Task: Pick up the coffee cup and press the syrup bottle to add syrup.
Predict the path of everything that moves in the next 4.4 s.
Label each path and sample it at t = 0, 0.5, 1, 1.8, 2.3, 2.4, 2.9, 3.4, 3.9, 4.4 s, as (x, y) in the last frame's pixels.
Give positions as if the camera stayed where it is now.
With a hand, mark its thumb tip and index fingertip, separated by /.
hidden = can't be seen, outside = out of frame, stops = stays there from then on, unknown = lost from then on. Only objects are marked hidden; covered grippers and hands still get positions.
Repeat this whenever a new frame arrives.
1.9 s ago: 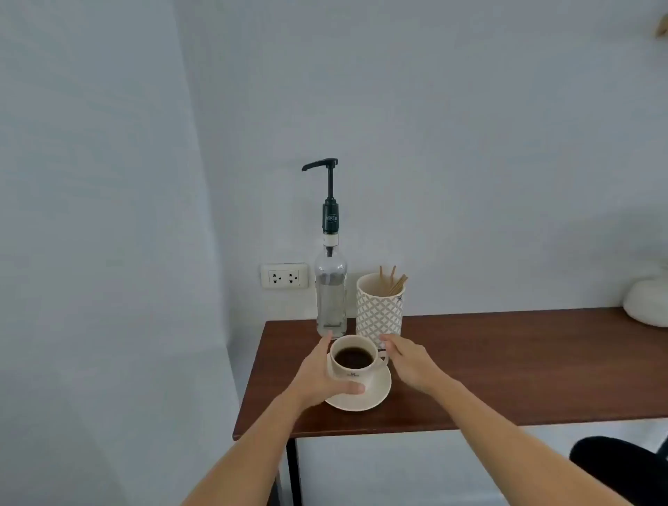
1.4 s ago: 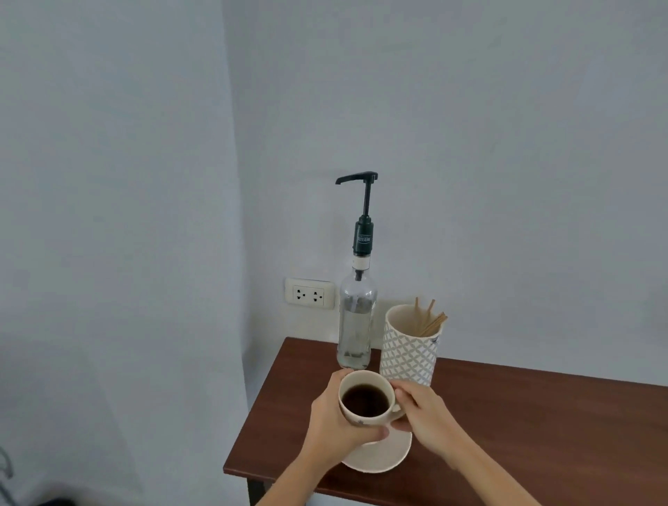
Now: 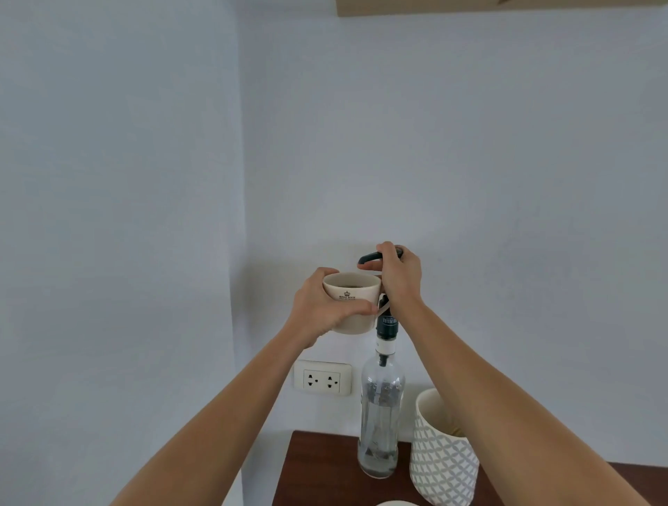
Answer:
white coffee cup: (352, 302) (351, 300) (352, 302) (355, 297) (354, 298) (354, 299) (355, 299) (354, 300) (357, 309) (392, 401)
left hand: (378, 307)/(347, 276) (376, 305)/(347, 274) (377, 305)/(349, 277) (381, 301)/(350, 271) (379, 302)/(351, 273) (379, 302)/(351, 273) (379, 303)/(349, 274) (377, 305)/(349, 277) (385, 315)/(352, 281) (426, 433)/(386, 370)
right hand: (379, 249)/(373, 261) (383, 251)/(373, 262) (384, 253)/(377, 265) (385, 248)/(372, 263) (386, 251)/(374, 261) (386, 251)/(373, 262) (386, 254)/(376, 265) (384, 259)/(378, 274) (412, 245)/(405, 266) (435, 369)/(405, 387)

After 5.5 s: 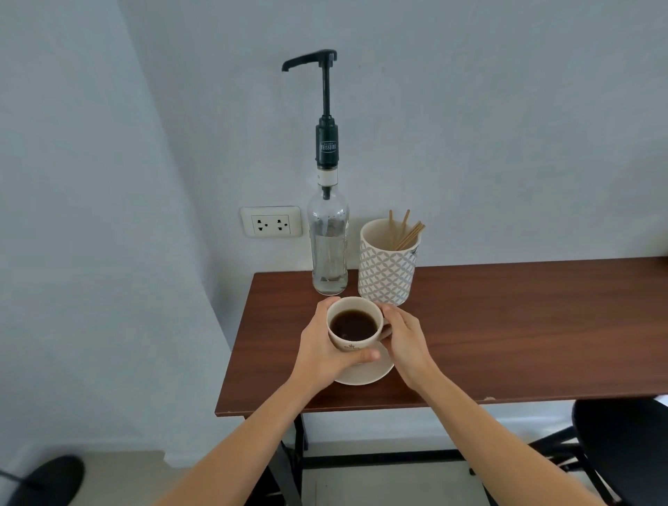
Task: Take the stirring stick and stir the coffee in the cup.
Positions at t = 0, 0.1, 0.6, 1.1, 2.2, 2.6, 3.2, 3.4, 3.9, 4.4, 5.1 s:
wooden stirring stick: hidden hidden (406, 238) (411, 208) (364, 295) (365, 291) (360, 305) (374, 294) (374, 304) (361, 291) (375, 294)
right hand: (386, 308)/(362, 309) (386, 309)/(364, 310) (412, 228)/(418, 235) (427, 174)/(427, 185) (369, 268)/(369, 268) (372, 261)/(370, 262) (367, 277)/(365, 277) (376, 266)/(374, 266) (377, 273)/(373, 270) (371, 267)/(369, 268) (385, 264)/(382, 264)

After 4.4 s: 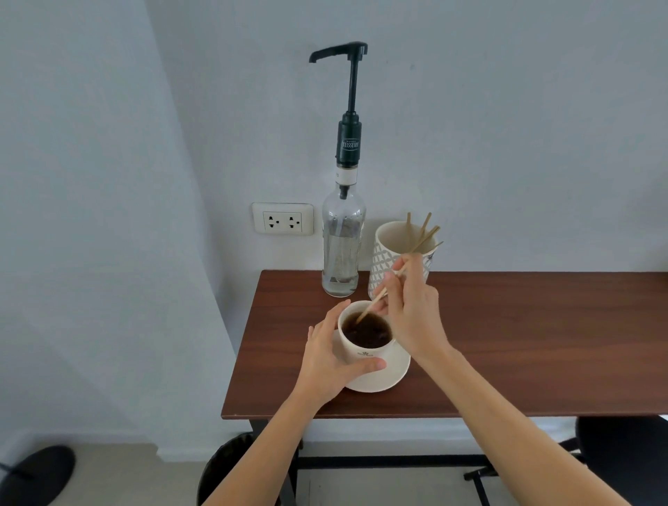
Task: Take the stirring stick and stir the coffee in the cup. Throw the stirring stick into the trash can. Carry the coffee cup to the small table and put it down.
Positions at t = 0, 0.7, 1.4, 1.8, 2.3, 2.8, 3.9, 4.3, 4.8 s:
white coffee cup: (367, 333) (367, 333) (367, 333) (367, 333) (367, 333) (367, 333) (367, 333) (367, 333) (372, 361)
white saucer: (374, 362) (374, 362) (374, 362) (374, 362) (374, 362) (374, 362) (374, 362) (374, 362) (367, 377)
wooden stirring stick: (381, 295) (395, 299) (422, 289) (439, 274) (204, 346) (196, 416) hidden hidden hidden
left hand: (391, 362)/(362, 300) (391, 363)/(364, 301) (391, 349)/(361, 299) (318, 315)/(325, 301) (97, 325)/(110, 320) (163, 305)/(124, 306) (259, 338)/(248, 298) (340, 357)/(326, 327) (343, 383)/(330, 347)
right hand: (392, 271)/(391, 272) (405, 269)/(404, 268) (442, 263)/(446, 267) (483, 253)/(493, 254) (236, 328)/(233, 326) (212, 406)/(207, 404) (304, 359)/(300, 359) (408, 359)/(416, 345) (398, 394)/(404, 371)

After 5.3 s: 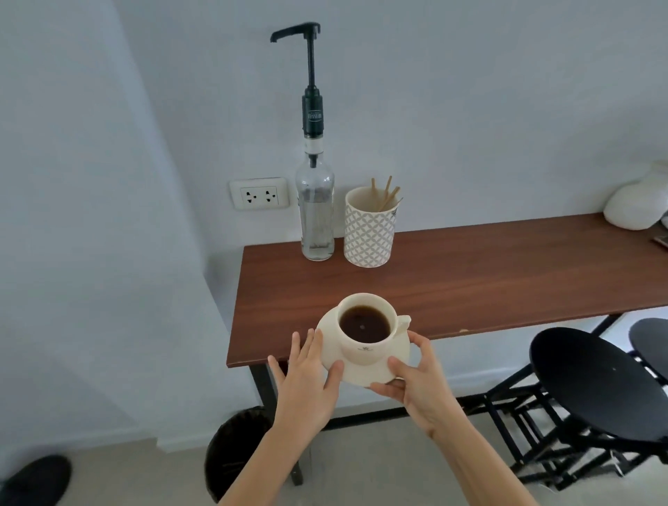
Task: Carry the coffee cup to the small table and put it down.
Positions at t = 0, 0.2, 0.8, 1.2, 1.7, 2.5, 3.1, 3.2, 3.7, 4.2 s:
white coffee cup: (365, 329) (359, 335) outside hidden hidden hidden hidden hidden hidden hidden
white saucer: (362, 349) (357, 354) outside hidden hidden hidden hidden hidden hidden hidden
left hand: (337, 353)/(318, 322) (330, 365)/(309, 335) outside unknown
right hand: (385, 359)/(395, 333) (387, 364)/(390, 333) outside unknown

